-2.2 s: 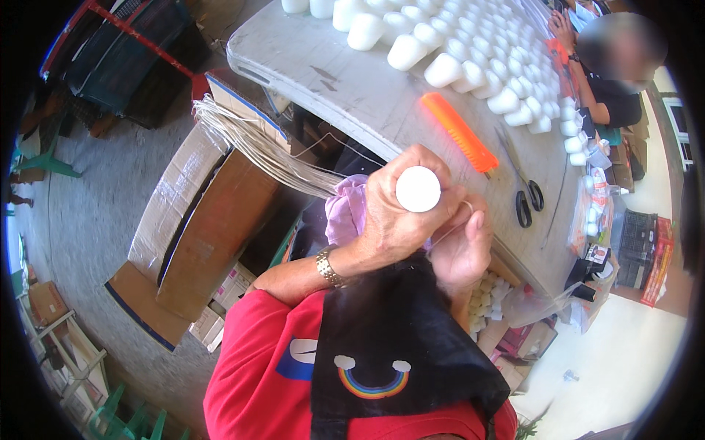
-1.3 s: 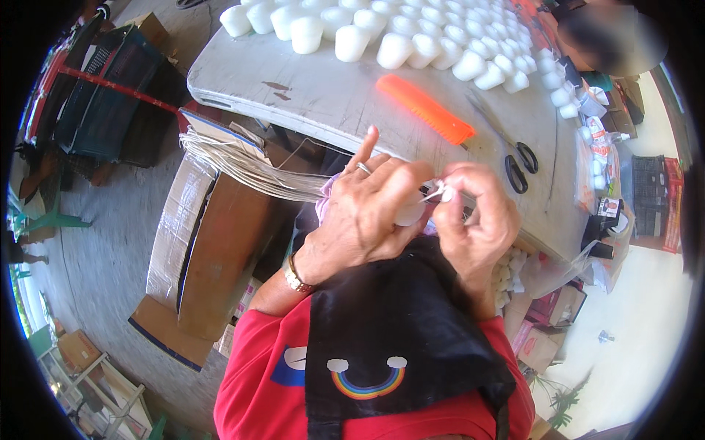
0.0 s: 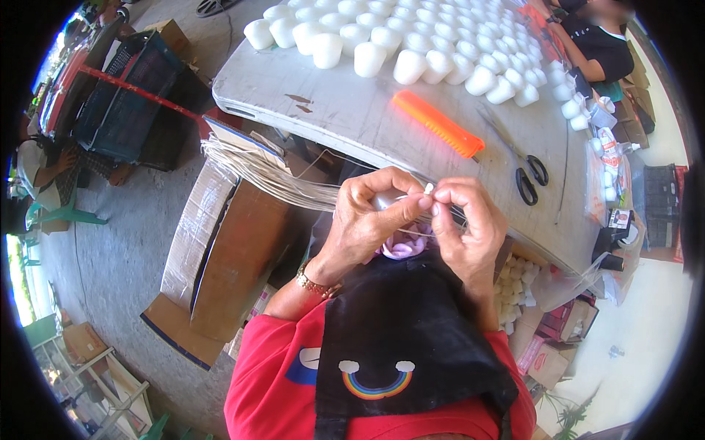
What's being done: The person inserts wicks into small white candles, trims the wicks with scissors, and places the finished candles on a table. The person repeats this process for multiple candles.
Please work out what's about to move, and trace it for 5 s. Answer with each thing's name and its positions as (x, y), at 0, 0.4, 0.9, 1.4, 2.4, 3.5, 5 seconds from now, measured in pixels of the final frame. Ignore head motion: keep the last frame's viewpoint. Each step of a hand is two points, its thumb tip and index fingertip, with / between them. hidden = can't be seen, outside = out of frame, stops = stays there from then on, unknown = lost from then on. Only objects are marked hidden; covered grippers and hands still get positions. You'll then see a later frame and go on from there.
small white candle: (388, 202) (387, 205) (386, 209) (385, 213) hidden (386, 219) (415, 167)
wick string: (424, 209) hidden hidden hidden hidden hidden (476, 229)
left hand: (429, 199)/(424, 202) (424, 200)/(420, 199) (413, 190)/(414, 180) (393, 180)/(401, 181) (415, 193)/(409, 203) (405, 190)/(407, 198) (457, 196)/(427, 142)
right hand: (434, 203)/(441, 195) (436, 204)/(437, 199) (431, 188)/(433, 179) (408, 196)/(420, 191) (435, 197)/(455, 195) (421, 194)/(431, 185) (531, 218)/(509, 208)

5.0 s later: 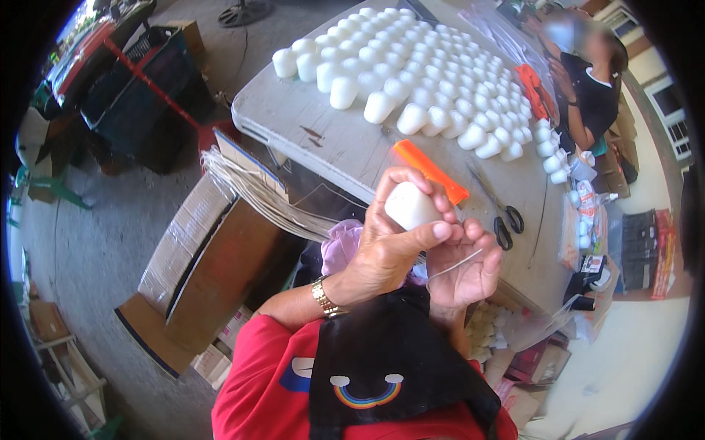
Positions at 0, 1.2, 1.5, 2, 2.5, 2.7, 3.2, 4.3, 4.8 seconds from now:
small white candle: (411, 207) (403, 228) (403, 227) (401, 227) (402, 229) (404, 229) (397, 219) (403, 260) (384, 286)
wick string: (456, 264) (456, 241) (454, 244) (443, 253) (436, 268) (432, 277) (448, 273) (462, 262) (444, 313)
left hand: (444, 234)/(423, 187) (444, 230)/(430, 232) (440, 229)/(426, 232) (440, 234)/(425, 235) (438, 240)/(423, 242) (442, 246)/(425, 242) (426, 209)/(414, 202) (434, 282)/(420, 271) (418, 314)/(403, 301)
right hand: (505, 257)/(486, 246) (476, 249)/(440, 256) (471, 249)/(436, 263) (462, 252)/(431, 266) (456, 250)/(425, 258) (456, 251)/(424, 257) (498, 261)/(488, 258) (473, 272)/(463, 290) (460, 319)/(429, 337)

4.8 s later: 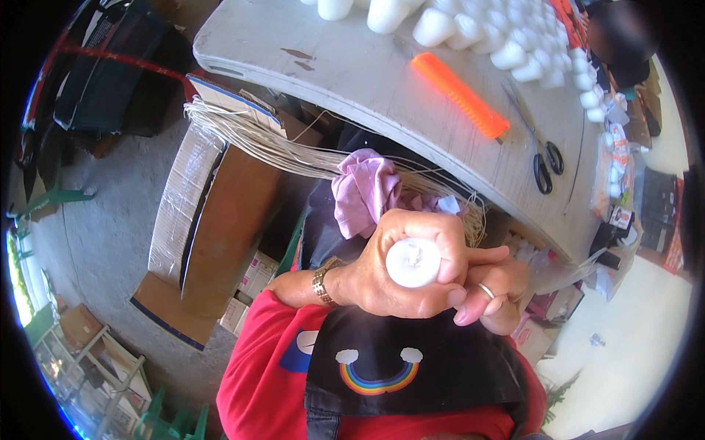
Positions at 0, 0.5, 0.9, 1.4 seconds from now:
small white candle: (413, 262) (411, 256) (414, 252) (446, 232)
wick string: (485, 290) (479, 290) (485, 269) (452, 228)
left hand: (456, 301)/(438, 283) (457, 292)/(439, 274) (460, 277)/(445, 265) (451, 264)/(477, 223)
right hand: (505, 305)/(464, 315) (494, 302)/(457, 314) (500, 283)/(460, 298) (465, 281)/(476, 233)

